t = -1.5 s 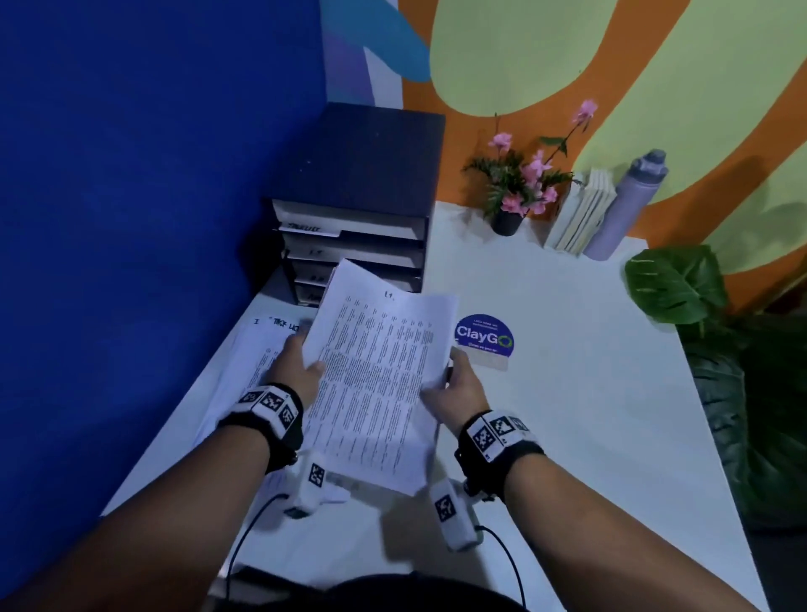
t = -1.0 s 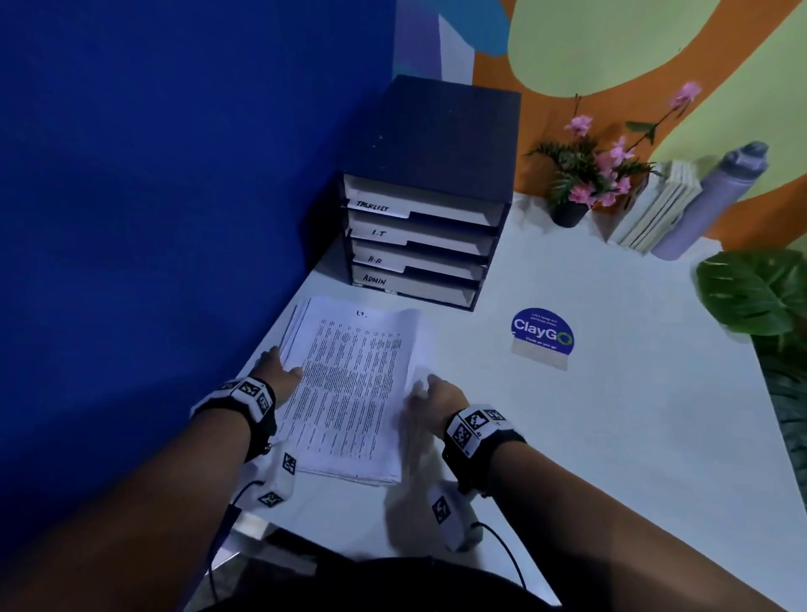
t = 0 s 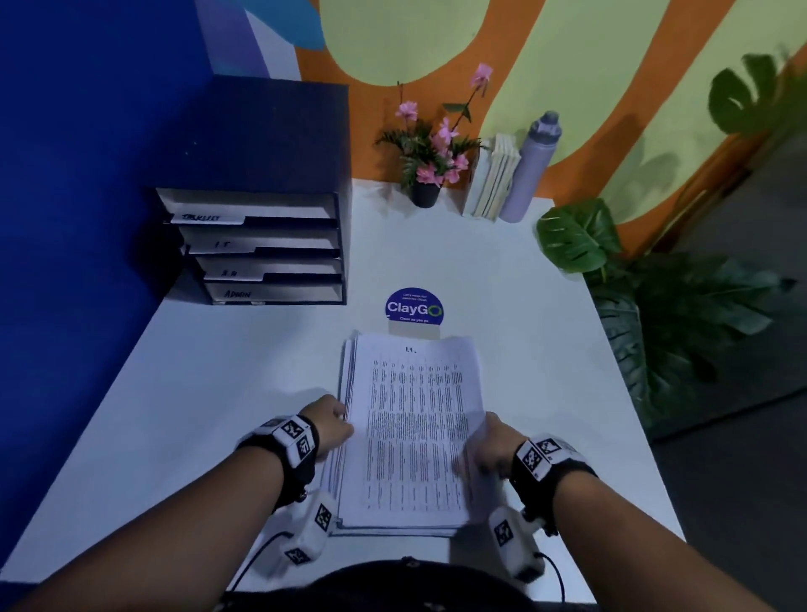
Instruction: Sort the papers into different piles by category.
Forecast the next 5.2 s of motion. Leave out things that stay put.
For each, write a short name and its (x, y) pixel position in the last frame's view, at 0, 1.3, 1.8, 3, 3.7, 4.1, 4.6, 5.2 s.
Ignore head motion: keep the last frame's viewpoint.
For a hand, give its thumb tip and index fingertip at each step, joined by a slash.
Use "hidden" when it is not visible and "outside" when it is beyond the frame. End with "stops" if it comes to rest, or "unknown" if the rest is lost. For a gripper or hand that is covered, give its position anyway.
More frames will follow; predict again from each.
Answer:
printed table sheets headed I.T.: (414, 432) (394, 429) (403, 429) (380, 413) (393, 441) (387, 416) (392, 423) (379, 438)
large stack of mixed papers: (406, 439) (319, 442) stops
left hand: (345, 426)/(347, 421) (299, 407)/(272, 382) (273, 424)/(268, 404) (322, 412)/(332, 381) (266, 395)/(262, 401) (304, 397)/(302, 385) (293, 417)/(269, 400) (282, 387)/(271, 379)
right hand: (469, 455)/(474, 437) (455, 402)/(459, 415) (469, 411)/(462, 417) (429, 399)/(433, 382) (445, 416)/(440, 404) (436, 402)/(431, 388) (439, 405)/(439, 383) (429, 404)/(429, 402)

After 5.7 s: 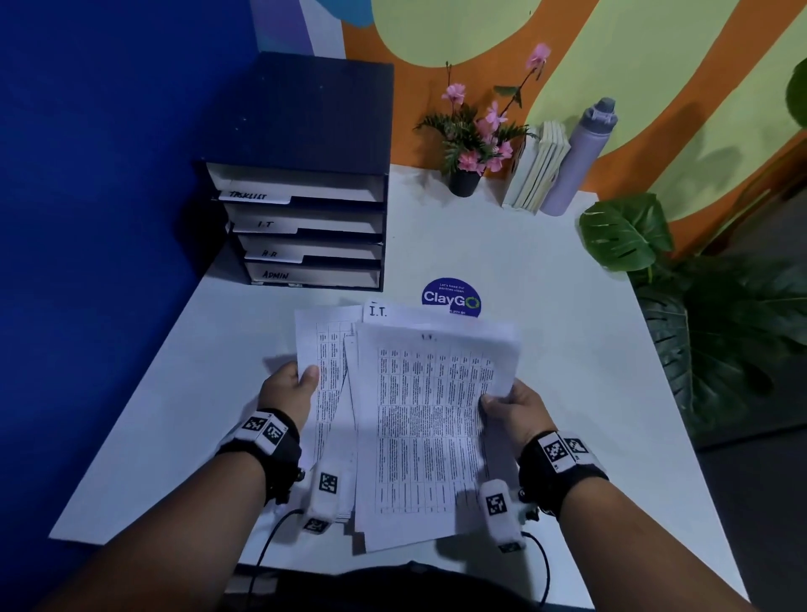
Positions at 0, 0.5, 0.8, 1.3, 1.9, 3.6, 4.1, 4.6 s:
printed table sheets headed I.T.: (429, 429) (420, 432) (425, 434) (433, 317) (400, 325) hidden (579, 298) (579, 298)
left hand: (312, 365)/(314, 380) (347, 352)/(352, 370) (334, 391)/(308, 386) (357, 285)/(356, 276) (347, 283)/(325, 272) (363, 377)/(350, 356) (356, 388)/(344, 363) (325, 387)/(317, 357)
right hand: (481, 403)/(480, 388) (470, 403)/(469, 395) (482, 407)/(502, 357) (504, 323)/(512, 297) (481, 312)/(487, 247) unknown

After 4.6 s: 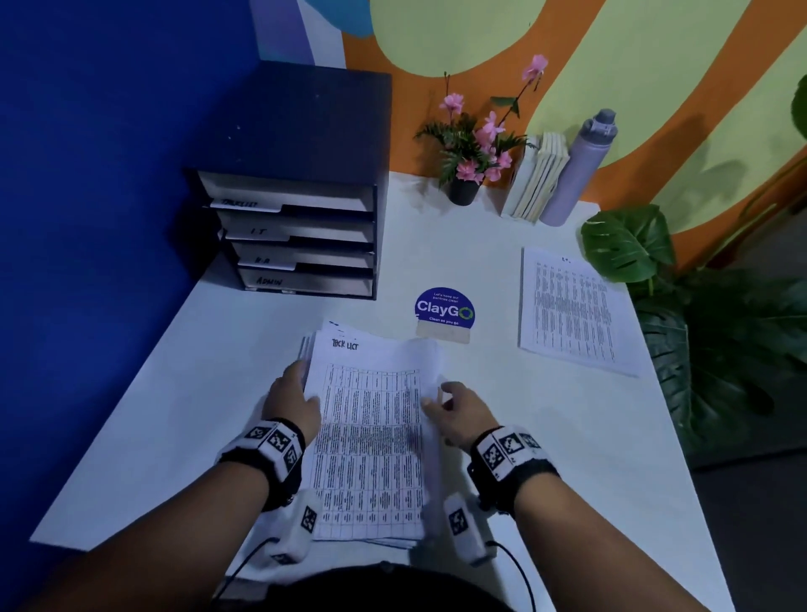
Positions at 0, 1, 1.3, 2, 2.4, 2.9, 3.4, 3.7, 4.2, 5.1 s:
thin bunch of Task List sheets: (371, 435) (368, 432) (389, 436) (405, 426) (394, 346) (398, 356) (567, 478) (597, 475) stops
mostly blank sheets headed I.T.: hidden hidden hidden (299, 400) (359, 469) (359, 469) (359, 469) (359, 469) (374, 439) (388, 428)
left hand: (311, 396)/(305, 365) (306, 400)/(298, 384) (295, 385)/(297, 385) (286, 386)/(279, 374) (336, 308)/(328, 285) (344, 341)/(344, 318) (344, 431)/(331, 377) (346, 446)/(335, 386) (329, 438)/(312, 377) (284, 396)/(279, 395)
right hand: (420, 399)/(440, 388) (435, 422)/(438, 433) (459, 415)/(468, 421) (471, 404)/(487, 376) (479, 332)/(487, 302) (463, 370)/(473, 342) (606, 469)/(632, 423) (540, 478)/(538, 432) (454, 411)/(472, 400) (469, 405)/(470, 419)

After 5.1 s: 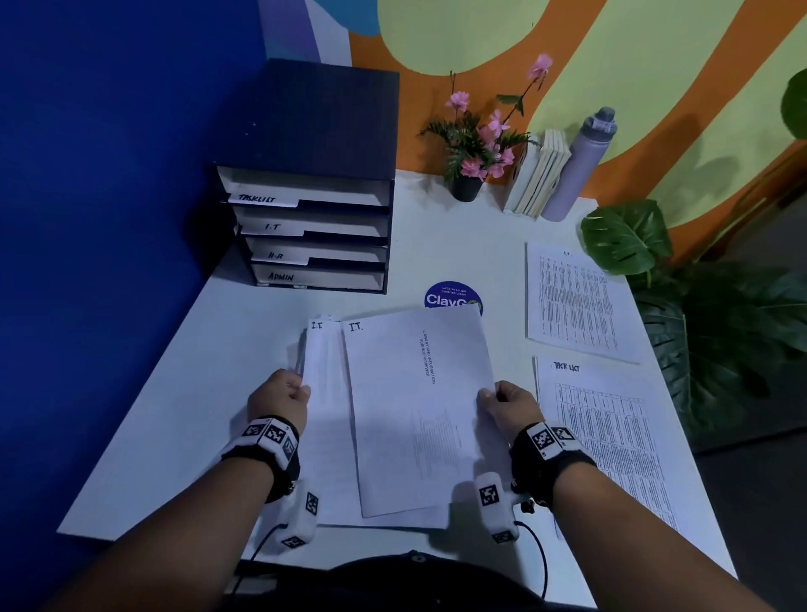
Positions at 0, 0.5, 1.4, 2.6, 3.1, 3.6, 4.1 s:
mostly blank sheets headed I.T.: (419, 410) (423, 419) (431, 461) (546, 313) (582, 303) stops
thick bunch of Task List sheets: hidden hidden (395, 370) (385, 403) (385, 403) (385, 403) (391, 421)
left hand: (303, 387)/(298, 386) (340, 383)/(347, 370) (331, 392)/(317, 399) (380, 380)/(361, 350) (361, 415)/(344, 366) (370, 419)/(341, 365) (384, 437)/(370, 385)
right hand: (482, 393)/(484, 406) (477, 403)/(480, 392) (488, 412)/(489, 415) (618, 341)/(626, 330) (638, 331)/(629, 315) (578, 331)/(584, 312) (436, 406)/(463, 395)

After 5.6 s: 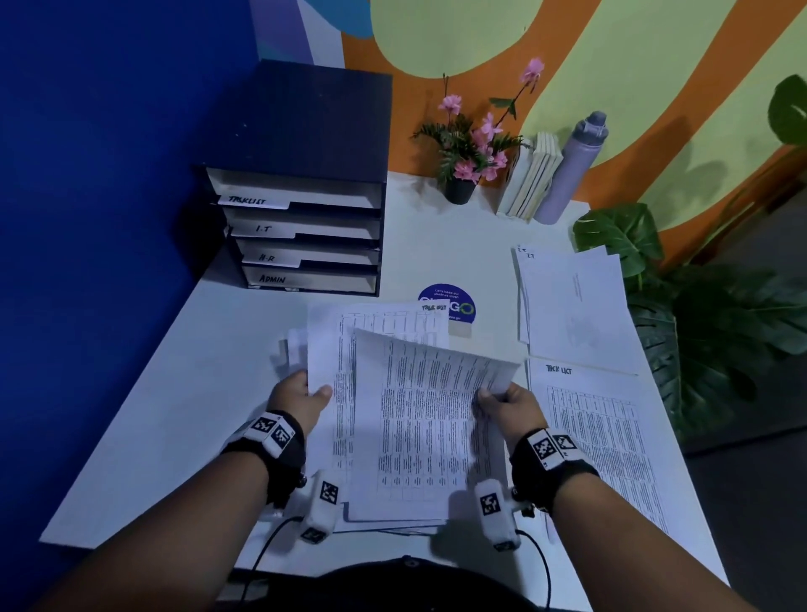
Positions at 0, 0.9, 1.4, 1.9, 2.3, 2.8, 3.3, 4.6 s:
thick bunch of Task List sheets: (416, 423) (404, 431) (408, 440) (422, 456) (407, 445) (418, 439) (415, 443) (408, 338)
left hand: (327, 385)/(326, 382) (289, 381)/(284, 374) (309, 387)/(315, 374) (296, 408)/(282, 394) (304, 372)/(301, 363) (315, 361)/(313, 367) (314, 381)/(316, 364) (331, 341)/(330, 325)
right hand: (481, 394)/(477, 393) (462, 397)/(462, 398) (472, 395)/(469, 384) (473, 417)/(484, 420) (466, 399)/(459, 387) (473, 398)/(468, 376) (468, 395)/(469, 394) (454, 361)/(459, 348)

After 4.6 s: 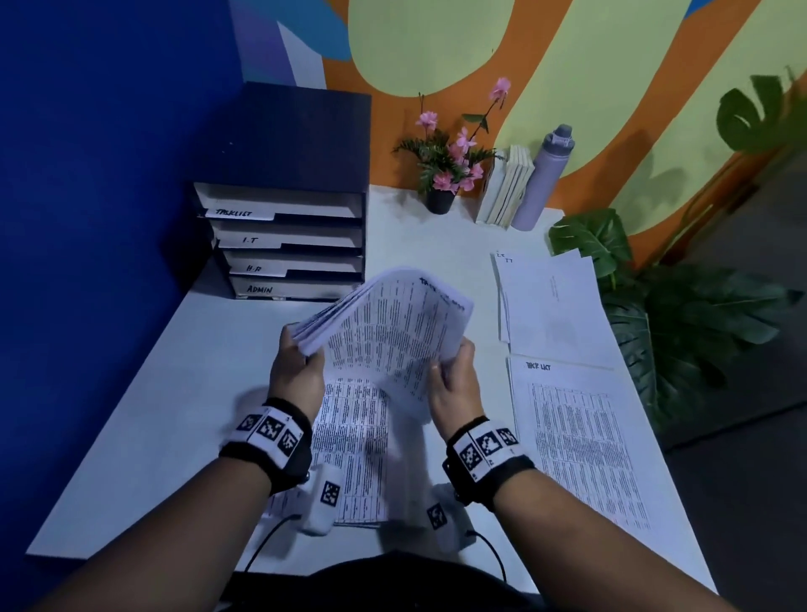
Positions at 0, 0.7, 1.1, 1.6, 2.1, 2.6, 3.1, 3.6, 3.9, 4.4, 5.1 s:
thick bunch of Task List sheets: (388, 334) (581, 437) (589, 437) stops
bunch of Task List sheets with bold headings: (353, 444) (353, 444) (353, 444) (385, 451) (366, 430) (388, 423) (389, 428) (404, 456) (401, 461) (379, 395) (372, 334)
left hand: (315, 341)/(314, 327) (331, 420)/(318, 373) (341, 432)/(322, 382) (338, 424)/(340, 387) (301, 391)/(297, 376) (305, 381)/(303, 369) (311, 374)/(311, 365) (313, 411)/(289, 390) (276, 428)/(266, 420) (293, 351)/(300, 347) (311, 358)/(301, 333)
right hand: (433, 356)/(438, 344) (652, 431)/(640, 418) (546, 392)/(538, 383) (428, 413)/(439, 415) (431, 382)/(439, 389) (452, 381)/(449, 379) (450, 380)/(456, 359) (454, 402)/(470, 403) (453, 410)/(453, 399) (438, 347)/(440, 337) (423, 364)/(435, 332)

